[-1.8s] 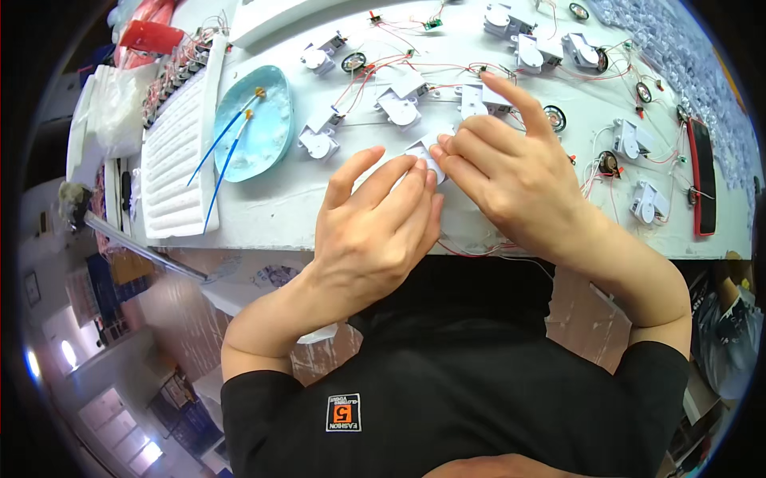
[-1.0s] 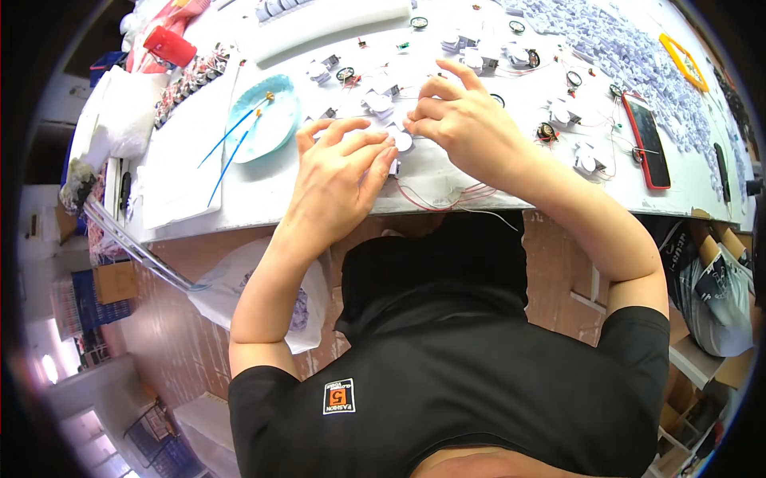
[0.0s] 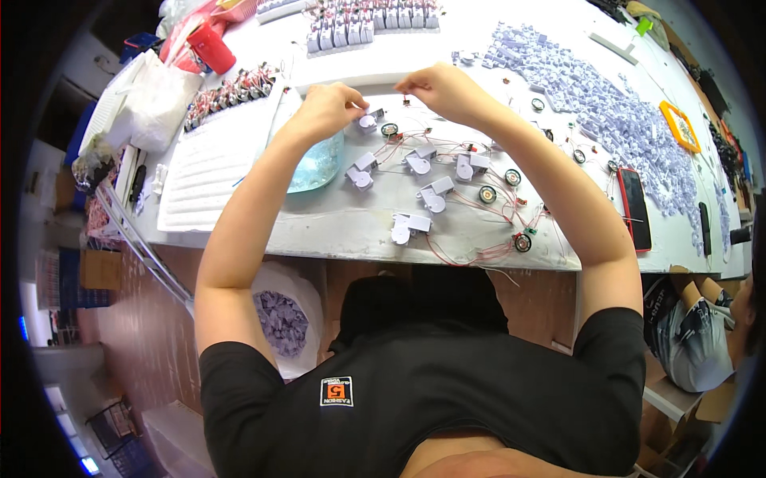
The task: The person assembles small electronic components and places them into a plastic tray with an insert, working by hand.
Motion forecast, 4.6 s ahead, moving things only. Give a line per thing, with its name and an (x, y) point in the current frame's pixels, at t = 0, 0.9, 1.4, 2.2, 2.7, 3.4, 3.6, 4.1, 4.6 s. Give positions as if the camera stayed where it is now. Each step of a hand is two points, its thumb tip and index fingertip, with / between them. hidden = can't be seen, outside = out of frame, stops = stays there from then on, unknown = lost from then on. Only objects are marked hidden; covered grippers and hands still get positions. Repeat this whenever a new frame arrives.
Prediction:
white plastic gearbox with wired speaker: (370, 119) (379, 103) (391, 2) outside outside outside outside outside outside
left hand: (359, 114)/(361, 107) (372, 103)/(375, 86) (372, 7)/outside outside outside outside outside outside outside
right hand: (411, 94)/(398, 91) (389, 112)/(382, 94) (400, 11)/outside outside (398, 30)/(394, 5) (380, 52)/(370, 45) (379, 51)/(371, 46) (379, 32)/(380, 30) (379, 38)/(379, 36)

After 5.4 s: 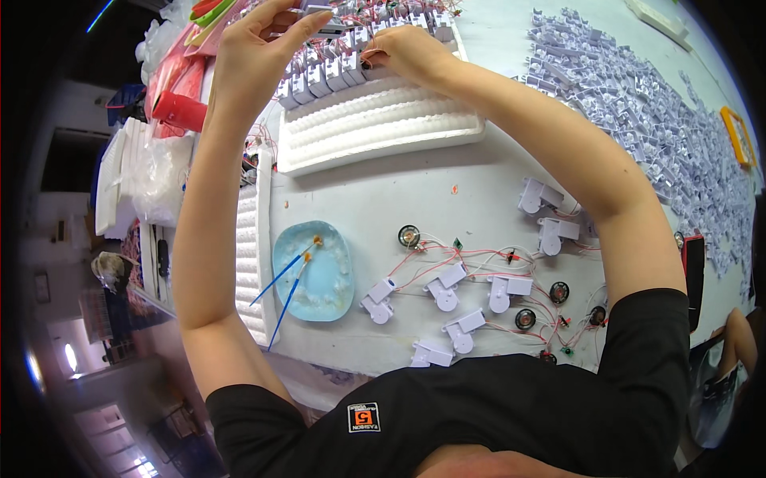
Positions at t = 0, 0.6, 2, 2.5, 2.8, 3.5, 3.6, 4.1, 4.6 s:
white plastic gearbox with wired speaker: (323, 20) (323, 27) (329, 34) (310, 36) (327, 1) (329, 19) (325, 20) (336, 36) (361, 64)
left hand: (317, 23)/(302, 7) (317, 35)/(302, 18) (324, 46)/(310, 27) (307, 44)/(297, 24) (331, 5)/outside (330, 21)/(311, 15) (326, 19)/(306, 14) (334, 32)/(319, 26) (373, 57)/(354, 44)
right hand: (368, 60)/(365, 55) (367, 63)/(361, 54) (370, 60)/(369, 61) (371, 61)/(371, 61) (365, 62)/(358, 35) (405, 36)/(404, 26) (406, 36)/(404, 29) outside (349, 9)/(343, 9)

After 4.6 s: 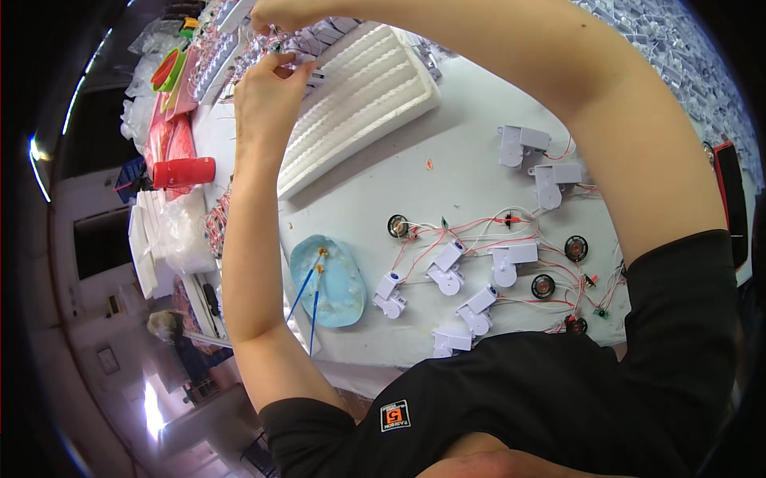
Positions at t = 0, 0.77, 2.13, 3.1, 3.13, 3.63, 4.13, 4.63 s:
white plastic gearbox with wired speaker: hidden hidden (611, 66) (407, 41) (402, 37) outside (225, 24) (202, 52)
left hand: (312, 63)/(293, 57) (311, 61)/(292, 60) (458, 154)/(467, 126) (415, 73)/(402, 47) (408, 69)/(397, 46) (238, 16)/outside (192, 39)/(197, 27) (197, 2)/outside

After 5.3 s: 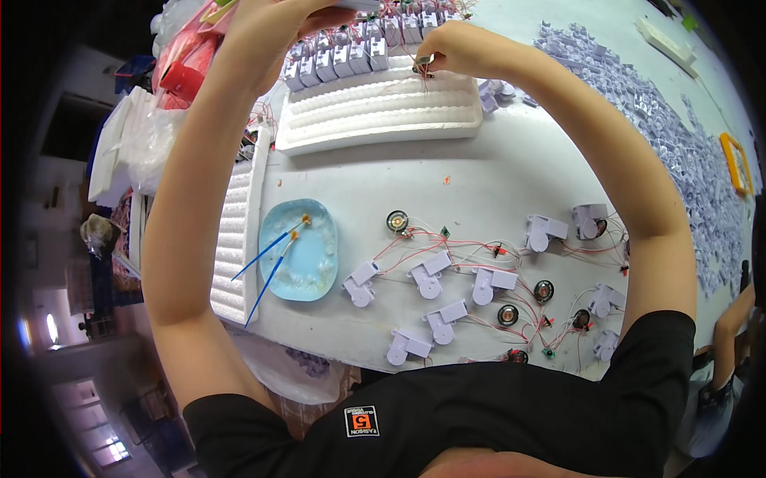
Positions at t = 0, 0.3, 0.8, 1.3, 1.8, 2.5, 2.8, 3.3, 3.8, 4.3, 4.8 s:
white plastic gearbox with wired speaker: (358, 5) (350, 10) (345, 24) (341, 36) (340, 40) (341, 44) (345, 47) (350, 49) (350, 51) (353, 39) (345, 48)
left hand: outside (325, 3)/outside (332, 20)/(330, 6) (326, 33)/(325, 14) (327, 39)/(328, 16) (327, 45)/(331, 21) (333, 47)/(332, 23) (339, 51)/(338, 24) (340, 53)/(337, 27) (340, 42)/(339, 16) (333, 48)/(334, 23)
right hand: (431, 68)/(420, 66) (433, 65)/(424, 65) (403, 43)/(407, 41) (391, 39)/(394, 40) (388, 34)/(390, 37) (401, 53)/(404, 53) (397, 53)/(392, 43) (397, 52)/(390, 39) (398, 53)/(400, 45) (407, 48)/(403, 41) (400, 46)/(395, 39)

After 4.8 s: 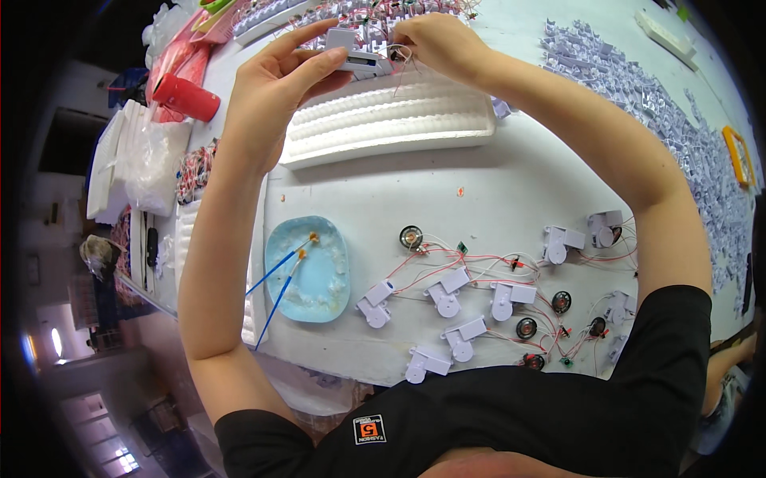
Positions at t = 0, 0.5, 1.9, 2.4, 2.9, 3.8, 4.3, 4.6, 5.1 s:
white plastic gearbox with wired speaker: (349, 53) hidden (342, 68) (331, 71) (367, 46) outside outside (339, 6) (344, 17)
right hand: (403, 48)/(398, 41) (400, 55)/(397, 48) (403, 53)/(398, 45) (405, 54)/(402, 45) (411, 50)/(397, 47) (391, 28)/(417, 5) (398, 61)/(396, 52) (395, 60)/(392, 51) (407, 41)/(406, 38)

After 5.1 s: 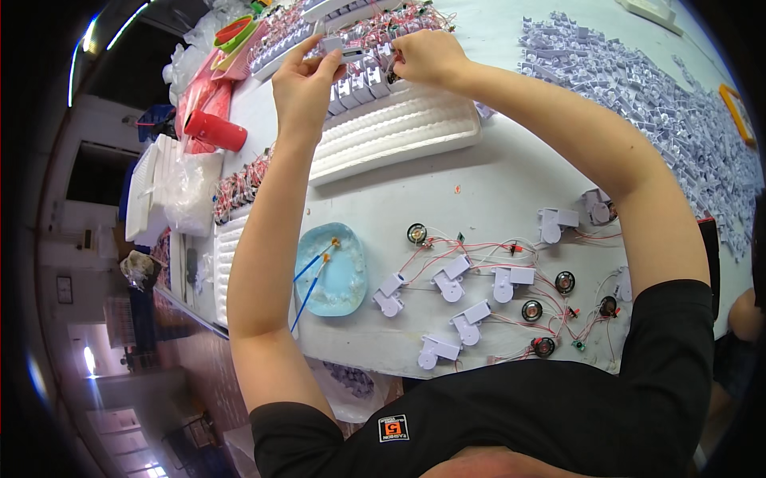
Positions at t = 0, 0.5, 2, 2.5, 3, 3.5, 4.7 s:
white plastic gearbox with wired speaker: (340, 51) (388, 69) (392, 78) hidden hidden hidden hidden
left hand: (335, 51)/(322, 36) (387, 71)/(376, 49) (397, 69)/(384, 65) (364, 57)/(338, 48) (270, 290)/(256, 267) (274, 339)/(260, 324) (383, 305)/(379, 286)
right hand: (400, 63)/(400, 60) (387, 56)/(382, 53) (398, 55)/(396, 54) (416, 75)/(416, 70) (406, 63)/(411, 59) (382, 5)/(377, 1) (473, 240)/(433, 228)

